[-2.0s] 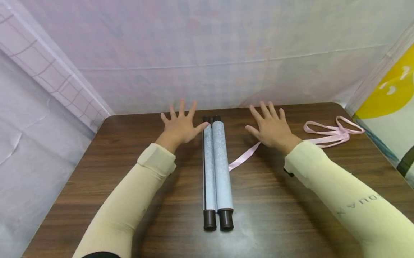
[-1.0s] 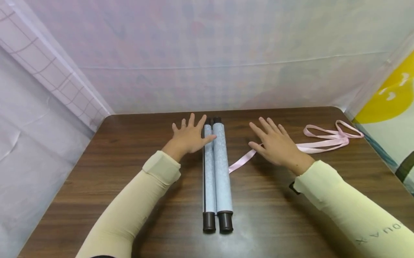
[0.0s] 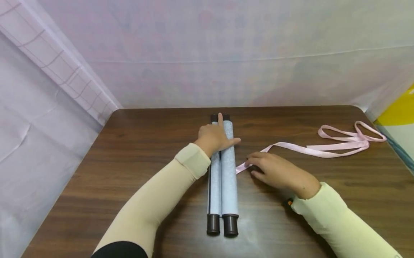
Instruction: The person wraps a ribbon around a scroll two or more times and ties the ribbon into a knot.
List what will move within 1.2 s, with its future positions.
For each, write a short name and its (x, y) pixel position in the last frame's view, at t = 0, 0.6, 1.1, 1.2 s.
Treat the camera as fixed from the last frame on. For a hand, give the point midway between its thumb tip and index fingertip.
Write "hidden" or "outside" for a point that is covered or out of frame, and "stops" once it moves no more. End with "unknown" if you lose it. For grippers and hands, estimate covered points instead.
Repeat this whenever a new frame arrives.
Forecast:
pink satin ribbon: (323, 150) (331, 150) stops
right hand: (246, 168) (249, 164) (260, 160) (259, 160)

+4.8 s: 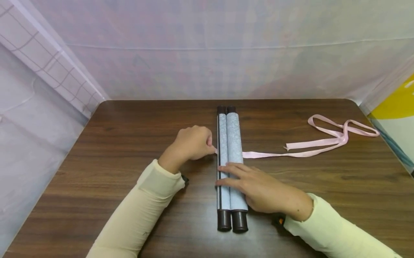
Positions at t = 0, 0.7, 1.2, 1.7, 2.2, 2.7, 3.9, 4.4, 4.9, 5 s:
pink satin ribbon: (322, 144) (315, 144) (311, 145) (309, 145) (309, 146) (307, 146) (304, 146) (303, 146) stops
left hand: (210, 149) (210, 145) (216, 143) (196, 134) (205, 140) (213, 156) (206, 158) (191, 158) (182, 158) (182, 158)

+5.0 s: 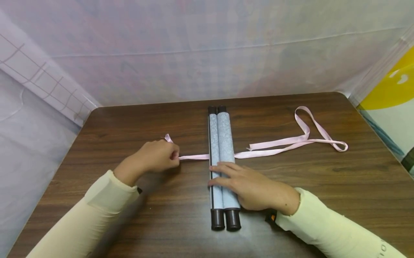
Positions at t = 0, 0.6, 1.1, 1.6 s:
left hand: (172, 161) (193, 158) (202, 158) (204, 158)

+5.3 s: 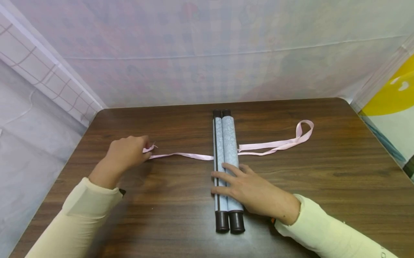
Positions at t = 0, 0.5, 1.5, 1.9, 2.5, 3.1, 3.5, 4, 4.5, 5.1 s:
pink satin ribbon: (245, 152) (245, 152) (243, 152) (242, 153) (242, 150) (221, 166) (223, 165) (226, 162) stops
left hand: (148, 151) (195, 152) (202, 159) (199, 160) (203, 160) (219, 163) (221, 165) (221, 164) (222, 159) (224, 156)
right hand: (224, 190) (225, 188) (248, 154) (260, 157) (254, 159) (234, 151) (230, 153) (227, 156) (226, 157) (226, 160)

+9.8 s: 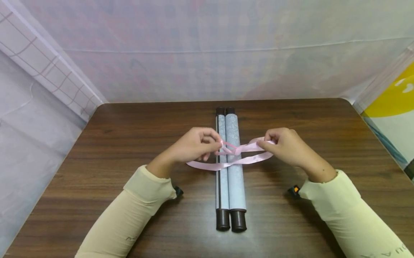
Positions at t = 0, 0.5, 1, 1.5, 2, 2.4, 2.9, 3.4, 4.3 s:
pink satin ribbon: (234, 150) (234, 150) (232, 151) (229, 151) (227, 151) (227, 151) (226, 152) (226, 153) hidden
left hand: (220, 146) (218, 145) (211, 149) (191, 154) (169, 154) (155, 153) (149, 155) (155, 148) unknown
right hand: (261, 146) (261, 146) (260, 147) (261, 149) (280, 144) (291, 143) (292, 144) (283, 141) unknown

